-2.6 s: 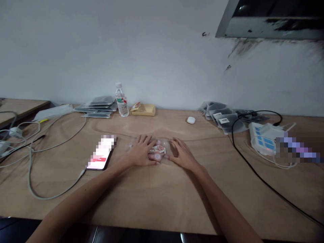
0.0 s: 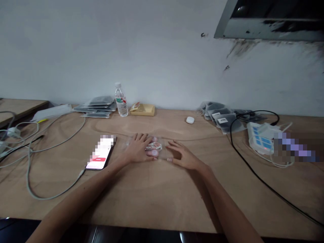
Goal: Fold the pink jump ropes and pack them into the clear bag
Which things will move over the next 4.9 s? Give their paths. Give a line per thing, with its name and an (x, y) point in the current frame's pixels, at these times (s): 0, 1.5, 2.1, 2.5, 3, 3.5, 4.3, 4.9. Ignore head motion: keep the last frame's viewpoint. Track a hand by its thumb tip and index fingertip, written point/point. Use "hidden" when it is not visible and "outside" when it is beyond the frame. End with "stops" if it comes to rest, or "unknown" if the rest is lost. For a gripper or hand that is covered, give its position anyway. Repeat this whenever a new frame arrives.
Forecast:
pink beaded jump rope: (150, 146) (149, 147) (150, 147) (154, 152) (160, 150) stops
clear plastic bag: (148, 147) (146, 147) (147, 146) (153, 152) (159, 151) stops
left hand: (156, 160)/(154, 141) (155, 159)/(155, 140) (155, 156)/(155, 139) (153, 149)/(155, 141) (145, 143)/(149, 137) (146, 150)/(148, 140) stops
right hand: (167, 159)/(165, 147) (160, 160)/(159, 146) (160, 157)/(159, 143) (169, 148)/(168, 139) (172, 150)/(168, 141) stops

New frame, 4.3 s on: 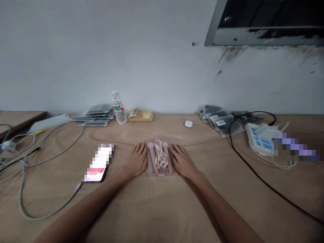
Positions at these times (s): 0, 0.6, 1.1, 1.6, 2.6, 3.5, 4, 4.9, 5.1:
pink beaded jump rope: (160, 157) (160, 157) (160, 157) (158, 157) (153, 153) (152, 152) (153, 151) (153, 155) (153, 155)
clear plastic bag: (160, 158) (160, 158) (160, 158) (158, 158) (152, 153) (151, 152) (152, 151) (151, 155) (151, 155)
left hand: (146, 157)/(147, 147) (146, 158)/(147, 147) (145, 157)/(147, 148) (150, 154)/(152, 147) (158, 165)/(156, 144) (154, 164)/(157, 148) (155, 167)/(158, 149) stops
right hand: (174, 156)/(168, 148) (173, 156)/(168, 148) (174, 156)/(168, 149) (172, 157)/(171, 143) (168, 155)/(165, 149) (143, 167)/(142, 155) (143, 169)/(140, 156) (169, 158)/(163, 153) (168, 161)/(163, 152)

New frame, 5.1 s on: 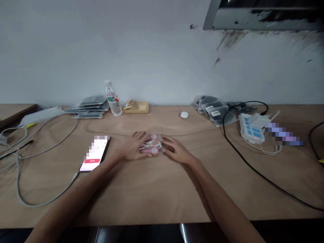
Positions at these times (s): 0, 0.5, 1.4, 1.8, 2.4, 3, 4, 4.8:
pink beaded jump rope: (148, 145) (148, 146) (146, 146) (146, 146) (150, 148) (156, 144) (158, 146) (162, 141)
clear plastic bag: (146, 145) (146, 146) (144, 146) (144, 146) (145, 148) (144, 144) (140, 145) (138, 138)
left hand: (151, 156)/(153, 137) (151, 157)/(154, 139) (151, 158)/(151, 139) (152, 158)/(152, 138) (154, 164)/(156, 143) (149, 158)/(150, 136) (150, 163)/(154, 139) (146, 148)/(146, 133)
right hand: (163, 150)/(158, 142) (162, 149)/(159, 144) (159, 156)/(157, 144) (162, 148)/(159, 142) (158, 150)/(158, 147) (169, 142)/(170, 143) (161, 157)/(160, 135) (164, 146)/(162, 135)

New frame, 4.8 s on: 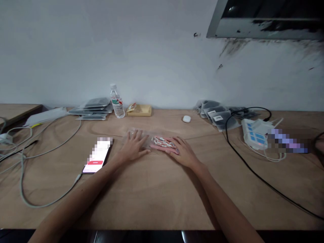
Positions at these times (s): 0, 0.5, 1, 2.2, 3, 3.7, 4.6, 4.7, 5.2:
pink beaded jump rope: (165, 144) (169, 144) (172, 143) (160, 154) (157, 150) (159, 151) (153, 147) (153, 146) (155, 147)
clear plastic bag: (141, 140) (142, 140) (141, 136) (137, 129) stops
left hand: (149, 151)/(148, 136) (149, 150)/(148, 135) (140, 145)/(142, 135) (160, 164)/(161, 148) (153, 158)/(154, 144) (159, 160)/(157, 144) (158, 148)/(166, 151) (157, 147)/(165, 151) (155, 146)/(167, 148)
right hand: (167, 149)/(165, 139) (171, 148)/(169, 140) (174, 151)/(173, 139) (162, 160)/(161, 141) (164, 159)/(163, 141) (162, 161)/(160, 142) unknown

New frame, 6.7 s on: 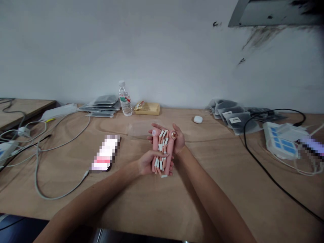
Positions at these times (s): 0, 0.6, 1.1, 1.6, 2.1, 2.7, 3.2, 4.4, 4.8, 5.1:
left hand: (167, 156)/(172, 158) (166, 152)/(173, 156) (166, 153)/(172, 157) (166, 154)/(172, 157) (166, 154)/(171, 156) (165, 154)/(172, 157) (166, 154)/(174, 158) (162, 152)/(157, 140) (167, 164)/(165, 143) (165, 157)/(165, 145)
right hand: (171, 121)/(153, 125) (165, 124)/(150, 128) (165, 124)/(150, 128) (167, 124)/(150, 128) (166, 124)/(149, 128) (167, 123)/(150, 128) (168, 122)/(150, 128) (173, 152)/(171, 139) (171, 155)/(170, 140) (170, 157)/(171, 139)

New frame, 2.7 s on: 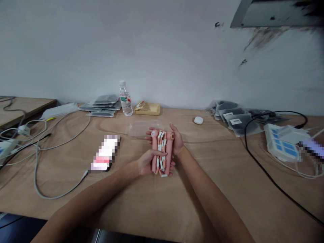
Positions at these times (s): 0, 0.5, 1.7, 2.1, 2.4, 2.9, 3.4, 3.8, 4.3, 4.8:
left hand: (165, 155)/(173, 158) (166, 155)/(174, 159) (162, 153)/(157, 140) (167, 165)/(165, 144) (165, 158)/(165, 146) (161, 151)/(159, 145) (162, 154)/(161, 144) (163, 155)/(164, 145) (158, 144)/(159, 135) (147, 132)/(144, 126)
right hand: (167, 123)/(150, 128) (169, 122)/(150, 128) (174, 153)/(171, 140) (171, 156)/(170, 140) (170, 158)/(171, 139) (171, 158)/(170, 141) (171, 158)/(170, 142) (169, 161)/(170, 142) (171, 160)/(168, 145) (172, 161)/(168, 145)

